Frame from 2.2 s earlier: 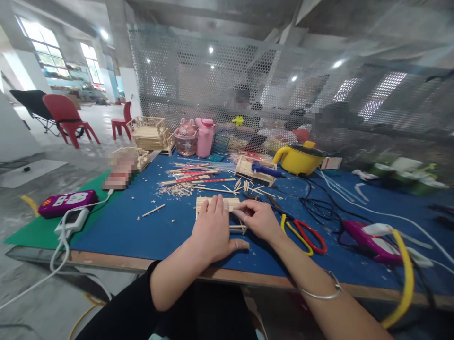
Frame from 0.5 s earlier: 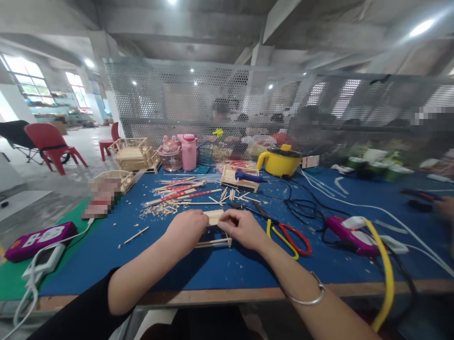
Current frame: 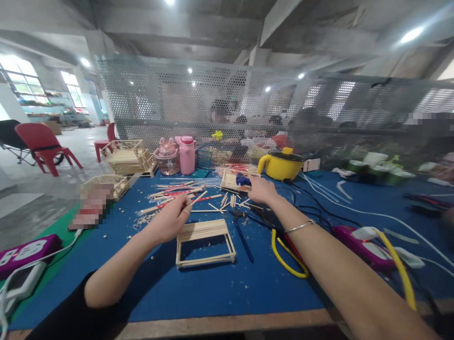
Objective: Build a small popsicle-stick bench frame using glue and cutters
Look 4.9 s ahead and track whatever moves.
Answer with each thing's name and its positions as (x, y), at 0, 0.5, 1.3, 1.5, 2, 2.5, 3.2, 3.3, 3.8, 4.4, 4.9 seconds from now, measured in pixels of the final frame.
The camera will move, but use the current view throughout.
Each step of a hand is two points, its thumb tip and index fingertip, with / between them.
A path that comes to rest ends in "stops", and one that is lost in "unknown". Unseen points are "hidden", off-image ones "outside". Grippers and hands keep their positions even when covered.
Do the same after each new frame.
blue hot glue gun: (246, 180) (252, 169) (261, 222) (260, 223) (257, 223) (256, 225) (259, 215) (251, 216) (206, 232) (206, 233) (258, 183)
short wooden stick: (196, 198) (188, 215) (189, 215) (190, 214) (190, 214) (190, 214) (185, 208) (180, 198) (170, 194) (175, 195) (174, 192)
left hand: (191, 206)/(191, 211) (197, 221)/(192, 227) (196, 223)/(187, 230) (196, 222)/(187, 230) (196, 223)/(190, 229) (196, 224)/(187, 230) (190, 210)/(181, 223) (181, 200)/(179, 213) (170, 200)/(173, 205) (172, 202)/(177, 207) (172, 199)/(180, 199)
right hand: (248, 191)/(246, 179) (247, 174)/(250, 179) (263, 233)/(261, 233) (262, 233)/(258, 229) (260, 234)/(253, 222) (259, 236)/(252, 223) (259, 226)/(258, 227) (248, 228)/(247, 233) (207, 245)/(200, 229) (207, 244)/(201, 230) (255, 191)/(254, 188)

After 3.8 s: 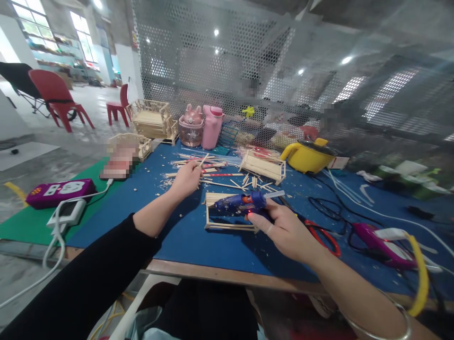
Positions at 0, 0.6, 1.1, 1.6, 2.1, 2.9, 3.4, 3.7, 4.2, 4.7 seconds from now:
blue hot glue gun: (241, 203) (239, 204) (295, 167) (266, 161) (271, 165) stops
short wooden stick: (201, 162) (205, 165) (205, 162) (227, 171) (248, 209) (232, 210) stops
left hand: (200, 168)/(202, 174) (202, 171)/(205, 176) (204, 168)/(209, 169) (218, 174)/(221, 174) (244, 206)/(251, 202) (216, 224)/(205, 205) (216, 225)/(207, 209) stops
right hand: (247, 213)/(236, 199) (245, 213)/(236, 201) (296, 173)/(290, 172) (271, 164)/(266, 157) (264, 211)/(261, 216) (255, 211)/(255, 216) (254, 210)/(257, 208) (262, 211)/(263, 214) (254, 208)/(256, 211) (257, 204)/(256, 212)

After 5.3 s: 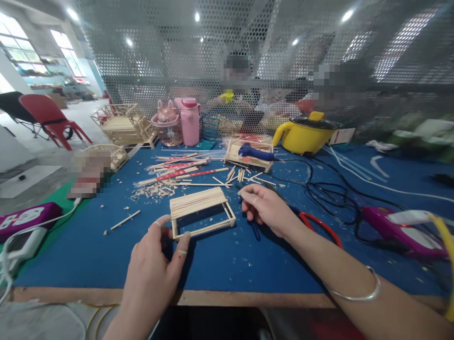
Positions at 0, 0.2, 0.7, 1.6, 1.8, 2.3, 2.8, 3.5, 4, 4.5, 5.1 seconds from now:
long wooden stick: (206, 184) (206, 184) (206, 184) (206, 184) (206, 184) (206, 184) (206, 184) (206, 184) (206, 184) (206, 184) (205, 171)
left hand: (186, 234)/(173, 218) (184, 234)/(174, 216) (177, 233)/(133, 205) (177, 235)/(173, 218) (178, 233)/(176, 217) (178, 234)/(172, 217) (178, 234)/(158, 210) (190, 230)/(172, 202) (191, 232)/(169, 202) (179, 228)/(170, 204) (177, 230)/(165, 200)
right hand: (240, 194)/(240, 197) (222, 214)/(215, 190) (199, 246)/(195, 204) (215, 226)/(224, 194) (216, 227)/(222, 195) (217, 222)/(228, 194) (219, 220)/(230, 209) (208, 246)/(222, 194) (218, 219)/(224, 180) (256, 177)/(252, 181) (222, 172)/(220, 175)

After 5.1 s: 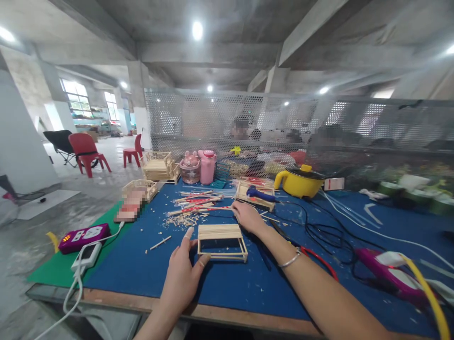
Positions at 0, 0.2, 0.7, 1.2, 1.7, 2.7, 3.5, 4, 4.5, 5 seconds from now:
long wooden stick: (221, 208) (235, 202) (256, 210) (266, 195) (251, 209) (250, 208) (265, 228) (241, 237) (229, 233) (229, 234)
left hand: (204, 253)/(194, 228) (205, 253)/(194, 228) (218, 233)/(214, 217) (247, 212)/(250, 209) (235, 184)/(235, 185) (223, 202)/(220, 204) (181, 225)/(176, 207) (187, 247)/(183, 246) (185, 243)/(182, 246) (179, 242)/(177, 255)
right hand: (234, 209)/(232, 212) (255, 211)/(252, 215) (259, 227)/(257, 216) (268, 217)/(264, 212) (262, 218)/(261, 225) (269, 219)/(275, 196) (260, 218)/(258, 232) (248, 238)/(250, 243) (245, 237)/(242, 238) (245, 237)/(242, 239)

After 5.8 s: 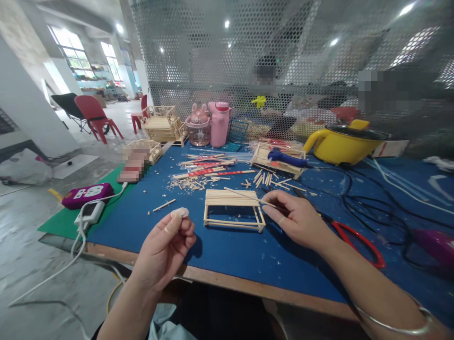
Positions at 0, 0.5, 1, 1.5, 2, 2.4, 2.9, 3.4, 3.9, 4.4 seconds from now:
long wooden stick: (254, 198) (264, 202) (265, 222) (266, 215) (273, 193) (251, 193) (238, 207) (238, 207) (245, 208) (241, 207)
left hand: (180, 214)/(184, 216) (204, 226)/(200, 223) (243, 246)/(253, 224) (243, 247)/(253, 226) (211, 235)/(215, 231) (200, 214)/(183, 191) (207, 220)/(187, 191) stops
right hand: (264, 206)/(263, 208) (262, 212)/(260, 213) (256, 228)/(252, 224) (262, 218)/(259, 223) (281, 201)/(283, 206) (271, 204)/(267, 206) (260, 211)/(248, 211) (262, 210)/(256, 212) (270, 209)/(265, 209) (266, 206)/(262, 211)

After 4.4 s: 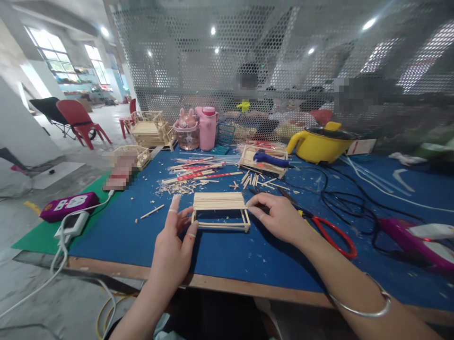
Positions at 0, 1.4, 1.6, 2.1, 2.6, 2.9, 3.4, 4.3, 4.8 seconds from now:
long wooden stick: (228, 208) (230, 207) (234, 208) (240, 210) (242, 207) (248, 199) (246, 203) (238, 170) (263, 199)
blue-handled cutters: hidden hidden hidden hidden hidden hidden hidden (281, 184) (280, 161)
left hand: (195, 221)/(176, 195) (204, 220)/(194, 187) (236, 227)/(220, 187) (256, 252)/(236, 196) (238, 193)/(239, 193) (246, 203)/(244, 200) (244, 206)/(238, 214) (227, 179)/(228, 187) (253, 202)/(247, 218)
right hand: (251, 206)/(248, 210) (250, 208)/(248, 212) (251, 208)/(247, 212) (251, 208)/(247, 212) (250, 207)/(249, 212) (255, 199)/(254, 203) (251, 206)/(244, 205) (278, 183)/(284, 195) (302, 194)/(302, 198)

